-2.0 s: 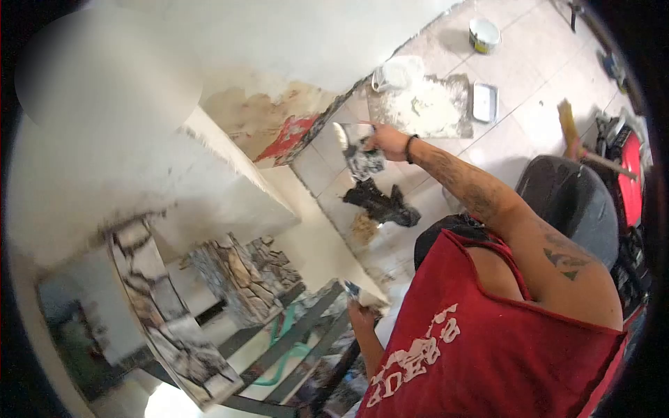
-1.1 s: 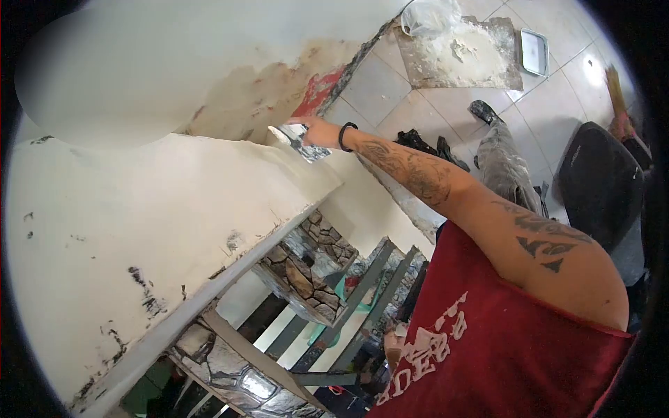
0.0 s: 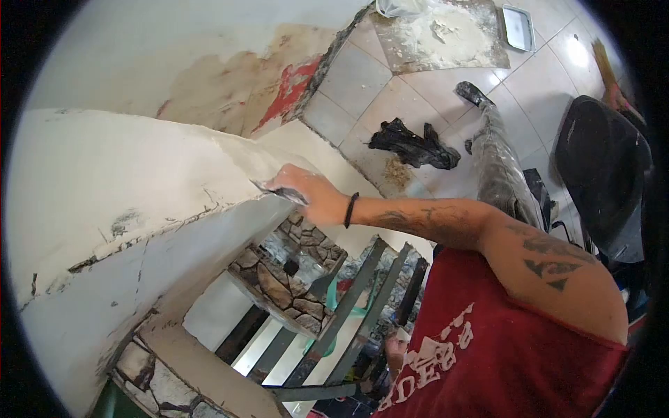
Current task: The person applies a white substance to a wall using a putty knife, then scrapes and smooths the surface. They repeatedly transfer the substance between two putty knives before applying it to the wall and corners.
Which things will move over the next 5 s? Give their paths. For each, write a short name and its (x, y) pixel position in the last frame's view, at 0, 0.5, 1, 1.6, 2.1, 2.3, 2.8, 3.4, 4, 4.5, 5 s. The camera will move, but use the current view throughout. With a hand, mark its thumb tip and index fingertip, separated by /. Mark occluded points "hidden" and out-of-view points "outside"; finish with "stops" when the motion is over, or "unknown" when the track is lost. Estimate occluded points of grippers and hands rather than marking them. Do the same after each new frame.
wide steel putty knife with mottled dark grip: (280, 193) (236, 124) (253, 158) (275, 131) (233, 143) (254, 165) (245, 104) (279, 183) (237, 132) (292, 190) (379, 222)
wide steel putty knife with blue grip: (401, 335) (412, 341) (415, 343) (411, 333) (421, 342) (418, 338) (401, 326) (412, 327) (408, 328) (402, 306) (351, 221)
left hand: (391, 330)/(394, 324) (398, 330)/(402, 324) (398, 327)/(401, 321) (403, 327)/(406, 322) (402, 325)/(406, 320) (401, 324)/(405, 319) (395, 318)/(398, 313) (398, 318)/(402, 314) (395, 316)/(400, 311) (389, 295)/(393, 292) (336, 234)/(321, 214)
right hand: (303, 203)/(269, 189) (248, 134)/(222, 119) (273, 169)/(238, 154) (290, 139)/(265, 122) (252, 152)/(221, 137) (280, 175)/(242, 160) (264, 112)/(234, 98) (305, 195)/(268, 183) (250, 137)/(228, 126) (316, 202)/(277, 188) (417, 237)/(362, 201)

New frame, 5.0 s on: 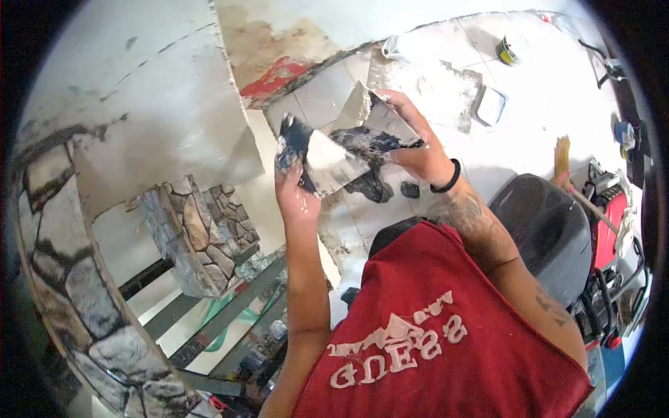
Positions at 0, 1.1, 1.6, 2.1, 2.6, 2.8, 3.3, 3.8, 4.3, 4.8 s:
wide steel putty knife with mottled dark grip: (371, 127) (352, 177) (392, 150) (293, 123) (285, 117) (286, 112) (285, 116) (275, 123) (270, 101) (291, 111)
wide steel putty knife with blue grip: (317, 159) (321, 151) (297, 203) (307, 269) (309, 257) (310, 254) (310, 249) (310, 246) (313, 245) (313, 240)
left hand: (300, 164)/(290, 146) (312, 161)/(299, 151) (287, 212)/(291, 203) (297, 256)/(306, 246) (299, 245)/(309, 234) (301, 242)/(310, 231) (298, 234)/(309, 225) (298, 230)/(309, 221) (299, 228)/(311, 221) (301, 225)/(312, 217)
right hand: (392, 157)/(371, 99) (380, 186)/(346, 162) (425, 164)/(388, 109) (299, 124)/(282, 107) (290, 117)/(273, 100) (292, 115)/(274, 96) (291, 117)/(274, 101) (278, 122)/(266, 103) (271, 116)/(265, 91) (292, 112)/(279, 96)

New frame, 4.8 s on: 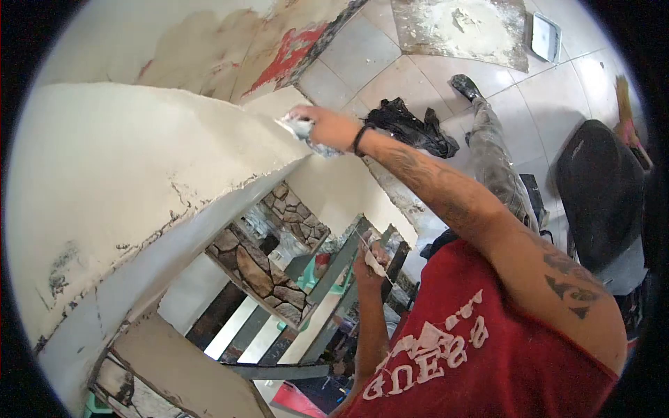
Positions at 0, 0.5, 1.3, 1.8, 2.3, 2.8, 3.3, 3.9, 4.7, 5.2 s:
wide steel putty knife with mottled dark grip: (307, 135) (284, 159) (311, 131) (286, 161) (308, 137) (291, 157) (287, 178) (293, 157) (308, 130) (278, 149)
wide steel putty knife with blue grip: (373, 259) (375, 258) (376, 257) (379, 253) (378, 251) (378, 250) (382, 246) stops
left hand: (358, 246)/(369, 232) (359, 243)/(370, 231) (360, 241)/(370, 228) (363, 236)/(374, 223) (360, 235)/(373, 220) (363, 234)/(374, 220) (364, 231)/(376, 216) (365, 230)/(375, 216) (364, 225)/(377, 213) (369, 228)/(378, 216)
right hand: (309, 137)/(285, 121) (287, 163)/(264, 144) (317, 141)/(293, 112) (284, 166)/(265, 145) (315, 146)/(274, 110) (282, 152)/(263, 139) (291, 177)/(246, 146) (289, 155)/(268, 143) (314, 119)/(307, 124) (273, 145)/(251, 133)

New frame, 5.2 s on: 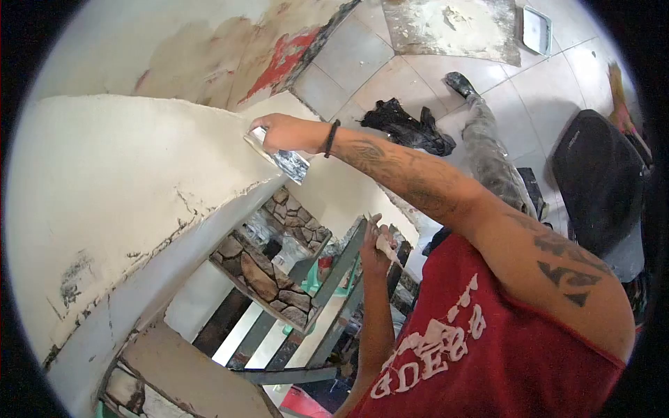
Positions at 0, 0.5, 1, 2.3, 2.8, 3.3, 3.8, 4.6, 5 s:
wide steel putty knife with mottled dark grip: (278, 155) (298, 112) (264, 143) (457, 302) (452, 266) (404, 303) (324, 138) (304, 139) (265, 143)
wide steel putty knife with blue grip: (386, 246) (384, 245) (388, 246) (373, 219) (361, 223) (348, 222) (367, 293) (370, 293) (378, 286)
left hand: (370, 229)/(379, 217) (370, 227)/(378, 216) (373, 231)/(381, 216) (356, 233)/(342, 194) (347, 233)/(327, 213) (339, 232)/(327, 216) (354, 287)/(360, 274) (360, 289)/(367, 269) (367, 281)/(377, 262)
right hand: (272, 151)/(250, 140) (298, 117)/(296, 111) (248, 129)/(262, 131) (479, 285)/(414, 328) (501, 275)/(436, 279) (443, 302)/(399, 309) (339, 141)/(304, 123) (306, 139)/(284, 125) (263, 144)/(246, 127)

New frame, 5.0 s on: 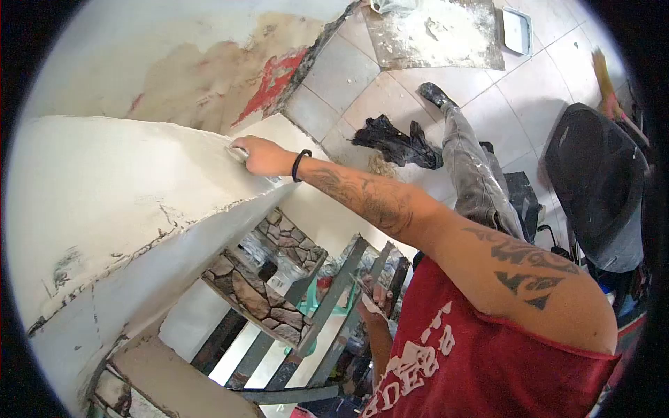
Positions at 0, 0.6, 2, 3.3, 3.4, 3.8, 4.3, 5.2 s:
wide steel putty knife with mottled dark grip: (251, 163) (256, 148) (261, 157) (272, 174) (266, 177) (279, 142) (230, 177) (208, 128)
wide steel putty knife with blue grip: (370, 301) (362, 295) (354, 281) (350, 275) (350, 274) (349, 272) (349, 270) (359, 259)
left hand: (359, 297)/(368, 277) (349, 285)/(359, 270) (342, 272)/(349, 255) (339, 264)/(346, 249) (339, 264)/(346, 249) (340, 262)/(346, 248) (336, 259)/(345, 243) (347, 247)/(356, 234)
right hand: (249, 164)/(233, 148) (249, 143)/(235, 133) (269, 160)/(229, 136) (267, 170)/(254, 157) (260, 173)/(249, 158) (267, 138)/(264, 130) (238, 173)/(210, 150) (191, 111)/(171, 99)

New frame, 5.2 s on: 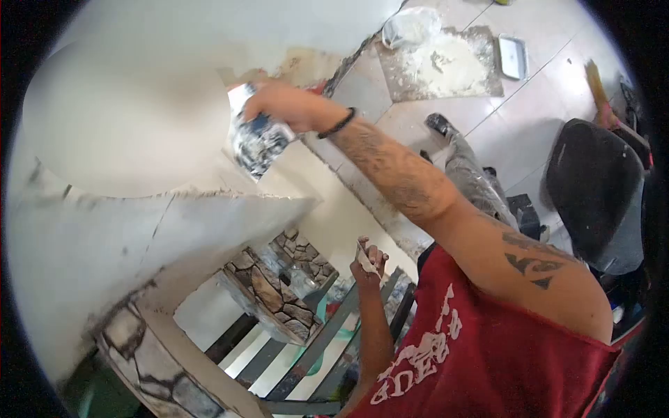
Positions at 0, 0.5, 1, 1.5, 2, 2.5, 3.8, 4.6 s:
wide steel putty knife with mottled dark grip: (258, 132) (551, 174) (605, 112) hidden hidden (612, 318) (484, 326) (467, 327)
wide steel putty knife with blue grip: (367, 260) (387, 260) (478, 244) (586, 169) (590, 145) (514, 300) (422, 301) (426, 295)
left hand: (356, 249)/(365, 238) (371, 257)/(376, 250) (465, 263)/(475, 241) (582, 176)/(579, 151) (586, 153)/(580, 136) (500, 308)/(488, 294) (411, 304)/(402, 296) (418, 298)/(410, 290)
right hand: (249, 117)/(232, 107) (570, 177)/(548, 153) (621, 124)/(596, 69) unknown

